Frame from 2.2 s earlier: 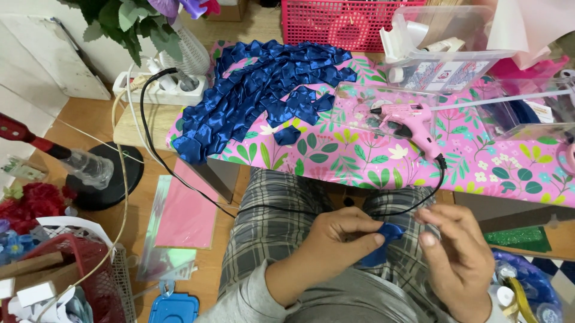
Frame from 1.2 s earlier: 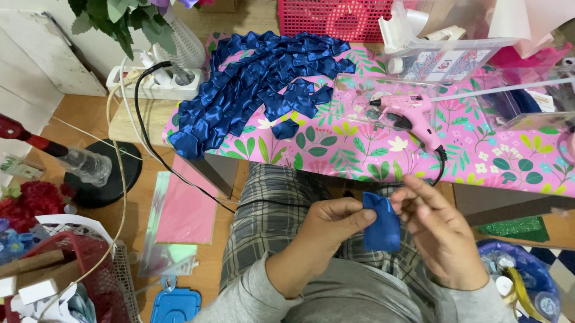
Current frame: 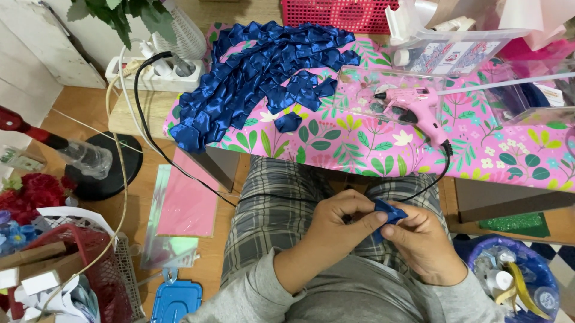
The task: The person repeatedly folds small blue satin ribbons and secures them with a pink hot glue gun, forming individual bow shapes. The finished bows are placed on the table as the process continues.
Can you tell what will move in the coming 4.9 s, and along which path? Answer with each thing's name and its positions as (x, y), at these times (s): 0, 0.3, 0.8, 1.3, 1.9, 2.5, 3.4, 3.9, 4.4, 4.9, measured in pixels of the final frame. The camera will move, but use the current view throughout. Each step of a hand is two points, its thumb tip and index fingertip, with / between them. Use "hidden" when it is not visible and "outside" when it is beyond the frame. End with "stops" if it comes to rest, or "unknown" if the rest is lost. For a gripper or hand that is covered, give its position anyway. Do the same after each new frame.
blue satin ribbon piece: (387, 215) (379, 206) (378, 203) (382, 205) (385, 204) (385, 206) (286, 118) (289, 109) stops
blue satin ribbon piece: hidden hidden hidden hidden hidden hidden hidden hidden (546, 89) (421, 184)
left hand: (384, 216)/(382, 215) (373, 206)/(373, 211) (370, 200)/(372, 209) (377, 207)/(383, 204) (372, 203)/(379, 198) (371, 205)/(376, 199) (291, 114)/(294, 102) (279, 110)/(275, 101) (279, 110)/(277, 100) (385, 205)/(379, 171)
right hand: (384, 231)/(379, 212) (433, 216)/(383, 220) (386, 230)/(371, 222) (394, 222)/(377, 206) (387, 213)/(378, 206) (399, 215)/(389, 204) (520, 154)/(532, 128) (532, 98)/(528, 107) (567, 95)/(554, 86) (430, 180)/(428, 180)

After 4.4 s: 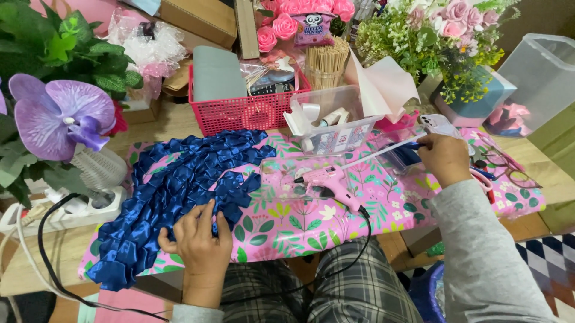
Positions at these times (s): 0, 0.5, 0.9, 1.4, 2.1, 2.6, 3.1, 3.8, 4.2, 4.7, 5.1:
blue satin ribbon piece: (414, 145) (356, 248) (313, 273) (305, 275) (325, 301) (322, 295) (317, 297) (320, 310) (320, 312) (309, 301) (310, 296)
pink hot glue gun: (331, 181) (331, 181) (331, 181) (331, 175) (434, 293) (381, 308) (382, 305) (391, 302) (388, 301) (369, 269) (360, 261)
left hand: (218, 212)/(214, 204) (333, 278)/(319, 248) (303, 264)/(292, 286) (296, 264)/(292, 282) (320, 286)/(308, 310) (318, 298)/(310, 313) (317, 301)/(311, 316) (315, 299)/(309, 314) (315, 298)/(310, 315) (301, 286)/(293, 309) (301, 283)/(296, 304)
right hand: (428, 148)/(418, 142) (361, 243)/(360, 243) (341, 211)/(340, 192) (336, 194)/(348, 184) (438, 309)/(390, 275) outside/(357, 303) (355, 320)/(361, 307) (361, 311)/(374, 310) (359, 308)/(371, 307) (384, 309)/(357, 274) (375, 306)/(352, 271)

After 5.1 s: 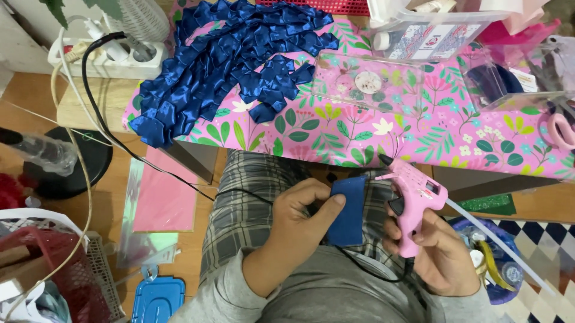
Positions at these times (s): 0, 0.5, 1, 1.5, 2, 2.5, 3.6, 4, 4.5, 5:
blue satin ribbon piece: (348, 211) (347, 210) (342, 203) (348, 202) (349, 202) (346, 195) (348, 197) (344, 192) (345, 198) (343, 192)
pink hot glue gun: (416, 192) (422, 192) (431, 200) (459, 214) (450, 234) (407, 248) (391, 252) (402, 246) (401, 244) (403, 232)
left hand: (341, 196)/(330, 214) (341, 197)/(329, 214) (334, 190)/(325, 208) (340, 191)/(340, 200) (340, 192)/(338, 207) (339, 191)/(337, 203) (341, 192)/(335, 210) (336, 192)/(339, 197) (337, 191)/(338, 202) (335, 190)/(339, 197)
right hand: (413, 240)/(397, 201) (416, 243)/(406, 201) (431, 226)/(414, 213) (459, 236)/(441, 228) (433, 268)/(402, 254) (394, 265)/(382, 229) (366, 255)/(362, 237) (375, 252)/(370, 230) (376, 248)/(372, 226) (380, 241)/(396, 238)

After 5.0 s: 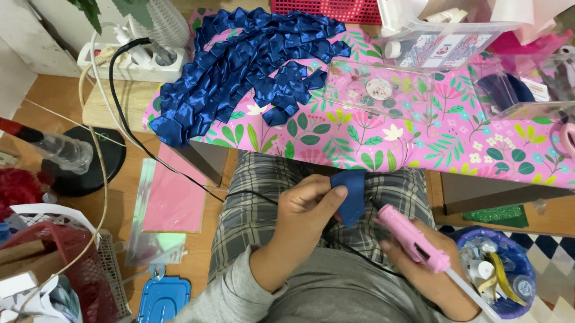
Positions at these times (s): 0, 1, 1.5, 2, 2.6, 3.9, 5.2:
blue satin ribbon piece: (350, 196) (359, 210) (379, 226) (366, 233) (376, 237) (391, 231) (376, 219)
pink hot glue gun: (409, 238) (424, 101) (416, 103) stops
left hand: (342, 193)/(346, 200) (349, 197)/(345, 214) (374, 217)/(372, 230) (369, 221)/(373, 204) (376, 231)/(382, 220) (381, 240)/(388, 230) (368, 215)/(367, 213)
right hand: (386, 247)/(403, 245) (425, 130)/(430, 116) (393, 213)/(398, 201) (384, 220)/(375, 212) (392, 226)/(386, 203) (394, 234)/(389, 212) (394, 239)/(374, 223)

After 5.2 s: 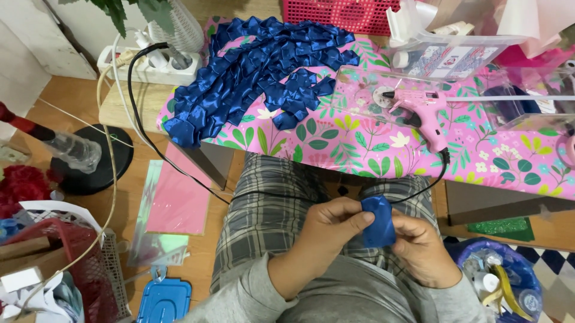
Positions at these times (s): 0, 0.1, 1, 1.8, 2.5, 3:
blue satin ribbon piece: (378, 222) (378, 223) (370, 213) (376, 212) (378, 209) (380, 206)
left hand: (370, 217)/(369, 216) (372, 218)/(371, 219) (361, 209)/(363, 205) (368, 215)/(369, 211) (373, 219)/(374, 206) (366, 212)/(369, 207)
right hand: (396, 243)/(376, 226) (392, 242)/(375, 222) (403, 212)/(378, 203) (385, 225)/(378, 204) (383, 219)/(376, 215) (420, 232)/(377, 188)

